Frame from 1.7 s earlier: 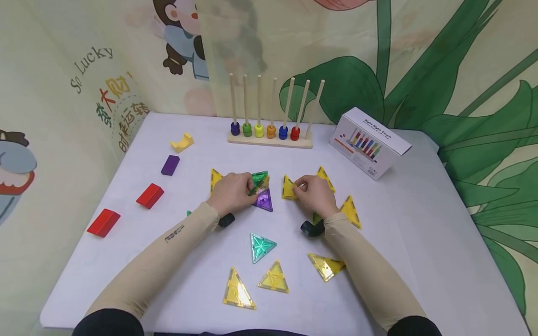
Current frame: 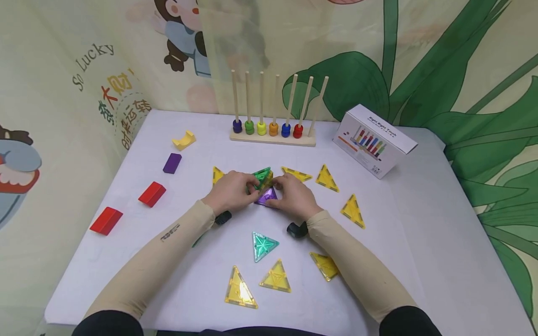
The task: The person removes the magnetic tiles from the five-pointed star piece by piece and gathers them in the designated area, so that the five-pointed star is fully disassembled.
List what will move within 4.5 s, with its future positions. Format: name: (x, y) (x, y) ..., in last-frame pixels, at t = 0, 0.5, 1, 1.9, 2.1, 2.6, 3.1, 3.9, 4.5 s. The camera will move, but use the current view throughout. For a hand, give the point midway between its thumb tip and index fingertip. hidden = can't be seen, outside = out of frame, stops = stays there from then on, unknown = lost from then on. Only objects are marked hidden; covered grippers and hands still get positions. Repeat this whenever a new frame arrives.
purple triangular magnetic tile: (268, 197) (275, 199) (289, 207) stops
green triangular magnetic tile: (263, 175) (260, 174) (261, 177) (263, 177) (265, 178) (269, 180) (282, 179) (277, 182) (274, 184)
yellow triangular magnetic tile: (268, 182) (263, 183) (265, 187) (267, 177) (269, 175) (272, 178) (286, 176) (279, 180) (271, 188)
green triangular magnetic tile: hidden hidden hidden (256, 181) (256, 180) (257, 181) (249, 189) (253, 190) (256, 197)
right hand: (267, 193) (274, 197) (277, 193) (266, 186) (269, 185) (274, 184) (286, 180) (281, 184) (274, 188)

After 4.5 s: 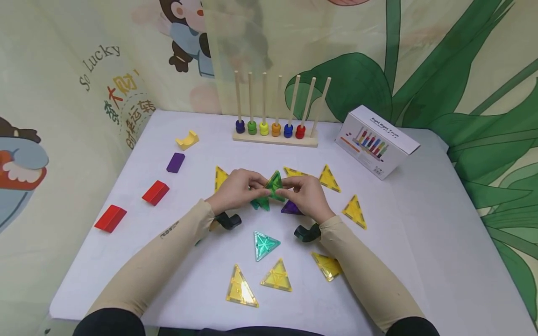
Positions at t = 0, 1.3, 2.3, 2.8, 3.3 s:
green triangular magnetic tile: (276, 184) (265, 169) stops
yellow triangular magnetic tile: (273, 188) (232, 228) stops
green triangular magnetic tile: (260, 198) (260, 198) (264, 190) (259, 186) (259, 185)
green triangular magnetic tile: (262, 204) (262, 204) (262, 200) (253, 199) (259, 200)
left hand: (268, 191) (238, 214) (262, 193) (258, 188) (253, 183)
right hand: (276, 188) (268, 166) (281, 182) (261, 192) (265, 193)

